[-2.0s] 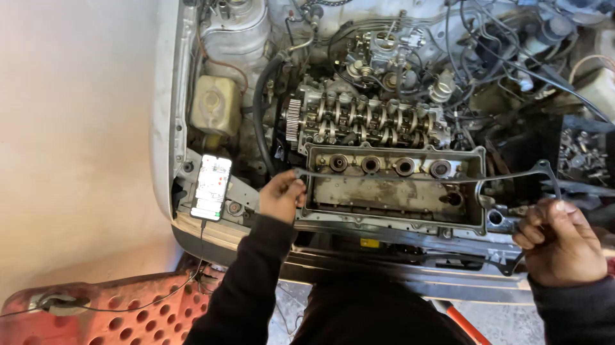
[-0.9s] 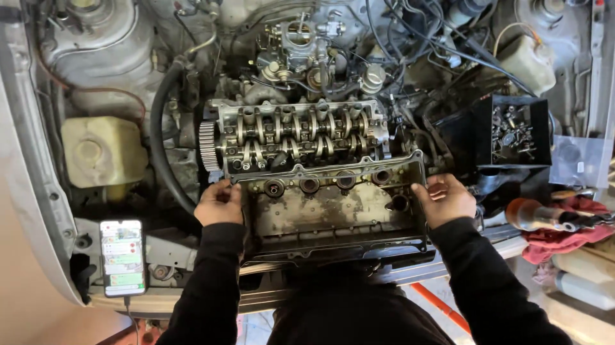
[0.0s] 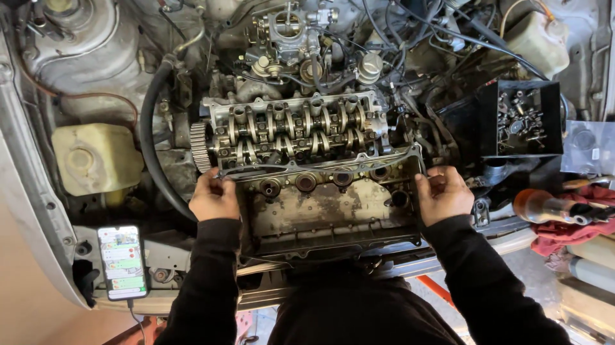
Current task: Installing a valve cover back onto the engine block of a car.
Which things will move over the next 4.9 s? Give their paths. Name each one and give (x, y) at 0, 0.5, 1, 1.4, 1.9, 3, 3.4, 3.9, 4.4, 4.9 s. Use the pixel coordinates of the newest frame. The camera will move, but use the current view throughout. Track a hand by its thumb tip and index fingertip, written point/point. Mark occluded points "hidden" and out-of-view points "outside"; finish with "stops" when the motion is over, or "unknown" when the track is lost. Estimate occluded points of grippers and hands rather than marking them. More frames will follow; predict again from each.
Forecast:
left hand: (226, 178)/(217, 172) (228, 182)/(218, 176) (231, 188)/(219, 180) (232, 189)/(220, 180) (232, 181)/(223, 180) (235, 179)/(237, 182) (251, 178)/(238, 183) (265, 175)/(249, 179) (296, 168)/(281, 175) (317, 165)/(299, 159)
right hand: (417, 176)/(431, 177) (418, 175)/(430, 179) (411, 178)/(430, 171) (416, 175)/(433, 169) (422, 163)/(438, 161) (291, 174)/(288, 166) (291, 172)/(294, 161) (294, 167)/(295, 158) (303, 158)/(302, 151) (346, 167)/(349, 158)

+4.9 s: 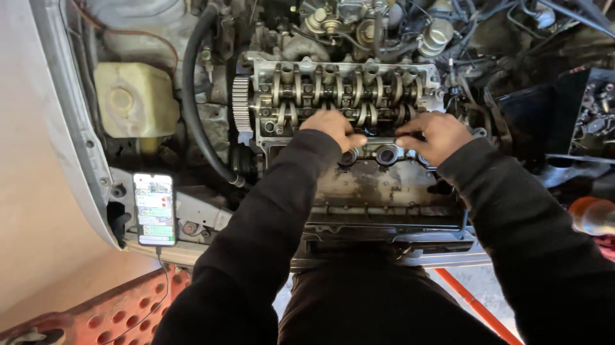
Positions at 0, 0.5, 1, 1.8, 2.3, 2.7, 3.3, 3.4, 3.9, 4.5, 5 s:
black rubber valve cover gasket: (370, 187) (372, 187) (370, 185) (373, 186) (377, 177) (387, 178) (384, 178) (381, 179) (387, 182) (396, 186) (396, 185)
left hand: (366, 138)/(345, 130) (379, 143)/(354, 139) (426, 139)/(403, 136) (444, 142)/(418, 136) (467, 140)/(453, 133) (476, 139)/(456, 136) (491, 169)/(463, 126) (486, 169)/(457, 120) (481, 221)/(474, 201) (486, 251)/(493, 229) (483, 251)/(505, 240)
right hand: (399, 144)/(402, 136) (404, 143)/(403, 131) (464, 119)/(471, 106) (478, 142)/(472, 137) (475, 141)/(470, 139) (473, 180)/(488, 179) (477, 177)/(487, 178) (473, 180)/(483, 180) (472, 188)/(475, 182) (469, 187)/(470, 184) (467, 185)/(468, 182)

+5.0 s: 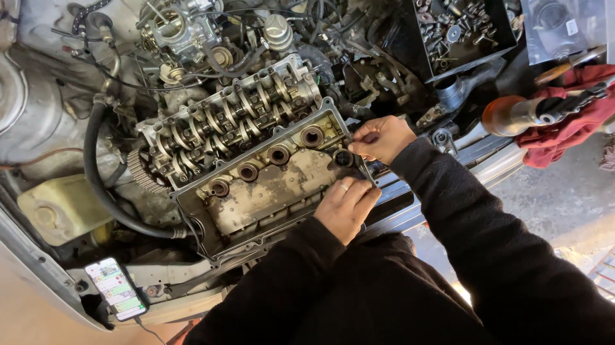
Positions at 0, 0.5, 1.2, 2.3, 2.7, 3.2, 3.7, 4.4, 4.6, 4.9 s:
black rubber valve cover gasket: (273, 181) (272, 179) (272, 179) (272, 178) (271, 176) (316, 148) (301, 159) (281, 173) (276, 171) (272, 176)
left hand: (368, 207)/(377, 189) (363, 193)/(373, 180) (361, 202)/(371, 184) (365, 189)/(360, 184) (366, 167)/(356, 172) (352, 158)/(349, 150) unknown
right hand: (351, 148)/(356, 144) (353, 147)/(356, 143) (353, 150)/(357, 145) (372, 190)/(373, 190) (372, 189)/(372, 192) (362, 185)/(363, 186) (351, 171)/(348, 170) (369, 178)/(366, 180) (372, 176)/(369, 178) (376, 175)/(373, 180)

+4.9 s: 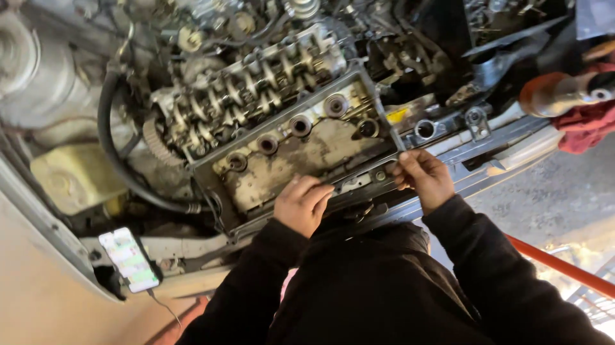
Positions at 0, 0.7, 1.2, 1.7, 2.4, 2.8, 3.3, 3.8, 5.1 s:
left hand: (331, 196)/(329, 189) (325, 201)/(335, 182) (322, 203)/(337, 181) (320, 202)/(339, 182) (304, 208)/(314, 187) (296, 209)/(302, 194) (285, 215)/(283, 207) (276, 222)/(277, 208) (288, 206)/(280, 201)
right hand: (405, 157)/(400, 163) (374, 171)/(371, 176) (354, 168)/(356, 182) (384, 154)/(375, 172) (350, 179)/(352, 187) (350, 178)/(350, 187) (350, 176)/(350, 183) (354, 173)/(354, 181) (303, 196)/(302, 206)

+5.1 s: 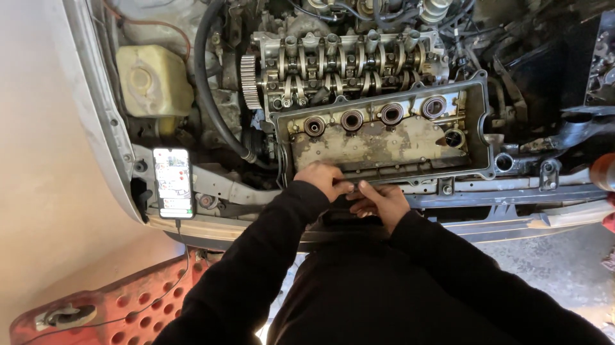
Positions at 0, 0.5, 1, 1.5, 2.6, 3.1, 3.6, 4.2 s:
black rubber valve cover gasket: (381, 137) (384, 135) (384, 135) (386, 135) (350, 148) (352, 147) (356, 143) (357, 141)
stained metal valve cover: (381, 139) (384, 137) (384, 137) (386, 137) (351, 150) (353, 148) (357, 144) (358, 143)
left hand: (352, 188)/(341, 181) (335, 186)/(327, 182) (322, 190)/(317, 183) (297, 199)/(289, 194) (280, 201)/(274, 197) (282, 204)/(276, 193) (281, 204)/(279, 190) (284, 197)/(282, 188)
right hand: (364, 184)/(355, 194) (352, 187)/(350, 197) (352, 186)/(351, 197) (355, 184)/(355, 195) (282, 155)/(269, 153) (287, 161)/(277, 159) (290, 160)/(279, 158) (298, 179)/(301, 171)

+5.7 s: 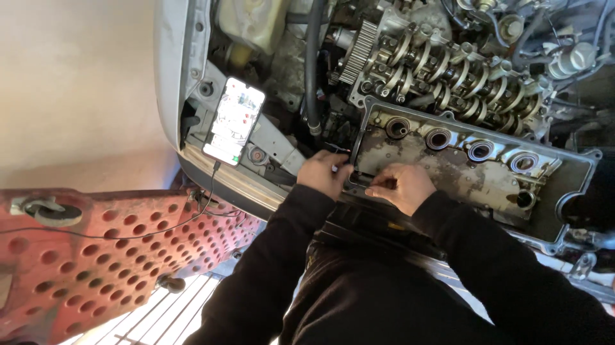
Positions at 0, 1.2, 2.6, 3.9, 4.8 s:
black rubber valve cover gasket: (467, 174) (472, 173) (466, 177) (468, 170) (477, 166)
stained metal valve cover: (467, 176) (471, 175) (466, 178) (468, 171) (476, 167)
left hand: (353, 170)/(344, 159) (353, 138)/(364, 128) (361, 101)/(356, 109) (370, 131)/(363, 97) (468, 167)/(472, 117)
right hand: (368, 192)/(379, 186) (369, 194)/(376, 189) (369, 198)/(375, 193) (411, 166)/(449, 117) (475, 170)/(535, 130)

